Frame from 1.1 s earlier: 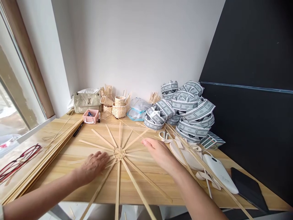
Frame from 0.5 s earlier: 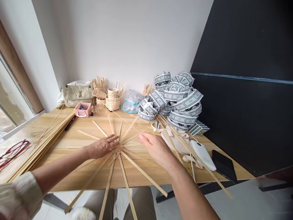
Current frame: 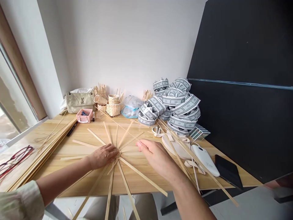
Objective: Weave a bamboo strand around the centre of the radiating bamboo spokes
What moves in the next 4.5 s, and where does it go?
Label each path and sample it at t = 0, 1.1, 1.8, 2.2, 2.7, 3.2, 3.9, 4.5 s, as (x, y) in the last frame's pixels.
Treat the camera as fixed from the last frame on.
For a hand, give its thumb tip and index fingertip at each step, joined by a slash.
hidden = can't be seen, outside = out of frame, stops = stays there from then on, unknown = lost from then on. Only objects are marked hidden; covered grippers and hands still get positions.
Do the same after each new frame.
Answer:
thin bamboo weaving strand: (136, 140) (143, 148) (140, 155) (136, 155) (138, 156) (133, 157) (135, 153) (135, 150)
left hand: (114, 158)/(120, 153) (115, 153)/(119, 147) (122, 146)/(124, 141) (126, 142)/(125, 145) (119, 143)/(123, 145) (119, 146)/(125, 147) (117, 141)/(121, 142) (115, 141)/(121, 142)
right hand: (140, 142)/(141, 152) (148, 153)/(142, 151) (149, 162)/(143, 161) (141, 160)/(137, 163) (143, 159)/(139, 161) (139, 161)/(134, 160) (140, 157)/(135, 156) (140, 154)/(135, 153)

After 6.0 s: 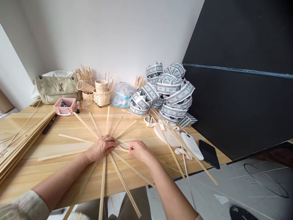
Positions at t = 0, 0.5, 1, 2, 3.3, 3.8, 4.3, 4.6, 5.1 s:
thin bamboo weaving strand: (128, 145) (127, 145) (127, 145) (142, 142) (134, 152) (130, 149) (131, 153) (129, 154) (163, 140)
left hand: (115, 146)/(118, 146) (116, 147)/(118, 146) (117, 150)/(116, 147) (117, 146)/(115, 147) (118, 147)/(117, 148) (118, 146)/(115, 148) (119, 149)/(121, 150) (120, 151)/(119, 151) (116, 150)/(116, 153)
right hand: (132, 152)/(130, 153) (135, 150)/(131, 151) (135, 146)/(130, 148) (155, 140)/(155, 143) (120, 146)/(121, 148) (122, 150)/(124, 151) (121, 153)/(122, 155) (119, 154)/(120, 157) (171, 140)/(171, 143)

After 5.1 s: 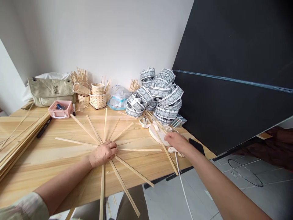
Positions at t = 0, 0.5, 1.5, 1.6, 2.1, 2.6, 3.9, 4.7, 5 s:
woven base with radiating bamboo spokes: (105, 149) (96, 151) (96, 149) (96, 149) (95, 149) (96, 149) (101, 147) stops
thin bamboo weaving strand: (158, 139) (139, 153) (135, 154) (135, 153) (132, 152) (134, 152) (138, 151) (136, 151) (127, 144)
left hand: (114, 151)/(114, 154) (106, 155)/(106, 157) (99, 155)/(97, 161) (99, 155)/(96, 161) (98, 155)/(95, 161) (98, 152)/(97, 157) (101, 150)/(102, 155) (104, 150)/(105, 154) (105, 149)/(103, 153)
right hand: (165, 139)/(165, 142) (109, 148)/(111, 146) (103, 151)/(108, 147) (103, 150)/(108, 147) (103, 150)/(108, 147) (102, 150)/(109, 147) (108, 147)/(113, 144) (108, 146)/(114, 143) (114, 137)/(116, 139)

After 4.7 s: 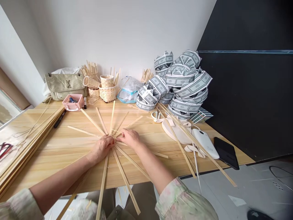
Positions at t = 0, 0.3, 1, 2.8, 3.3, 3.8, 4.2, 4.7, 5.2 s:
thin bamboo weaving strand: (146, 147) (136, 139) (150, 152) (124, 141) (124, 139) stops
left hand: (112, 143)/(112, 147) (112, 142)/(110, 146) (109, 138)/(107, 142) (110, 139)/(108, 144) (111, 140)/(108, 144) stops
right hand: (116, 139)/(122, 136) (122, 131)/(124, 133) (160, 163)/(156, 170) (126, 142)/(121, 141) (125, 141)/(121, 140) (125, 140)/(121, 141) (127, 138)/(123, 138) (128, 139)/(124, 143) (127, 138)/(123, 141)

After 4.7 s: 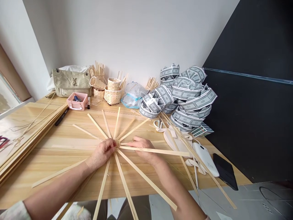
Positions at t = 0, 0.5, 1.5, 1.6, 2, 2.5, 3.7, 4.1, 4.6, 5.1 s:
right hand: (132, 145)/(127, 149) (130, 144)/(126, 146) (129, 148)/(129, 152) (129, 147)/(129, 152) (129, 147)/(129, 152) (128, 148)/(128, 153) (128, 147)/(126, 152) (127, 147)/(125, 153) (123, 150)/(125, 154) (123, 149)/(125, 154)

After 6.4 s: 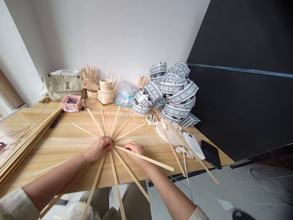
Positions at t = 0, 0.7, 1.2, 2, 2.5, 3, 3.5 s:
thin bamboo weaving strand: (125, 149) (130, 163) (123, 154) (116, 151) stops
left hand: (110, 145)/(110, 149) (114, 146)/(117, 146) stops
right hand: (125, 149)/(125, 153) (135, 167)/(128, 165) (125, 157)/(121, 156) (118, 155)/(116, 157) (119, 154)/(117, 151) (117, 153)/(113, 150) (117, 153)/(113, 152)

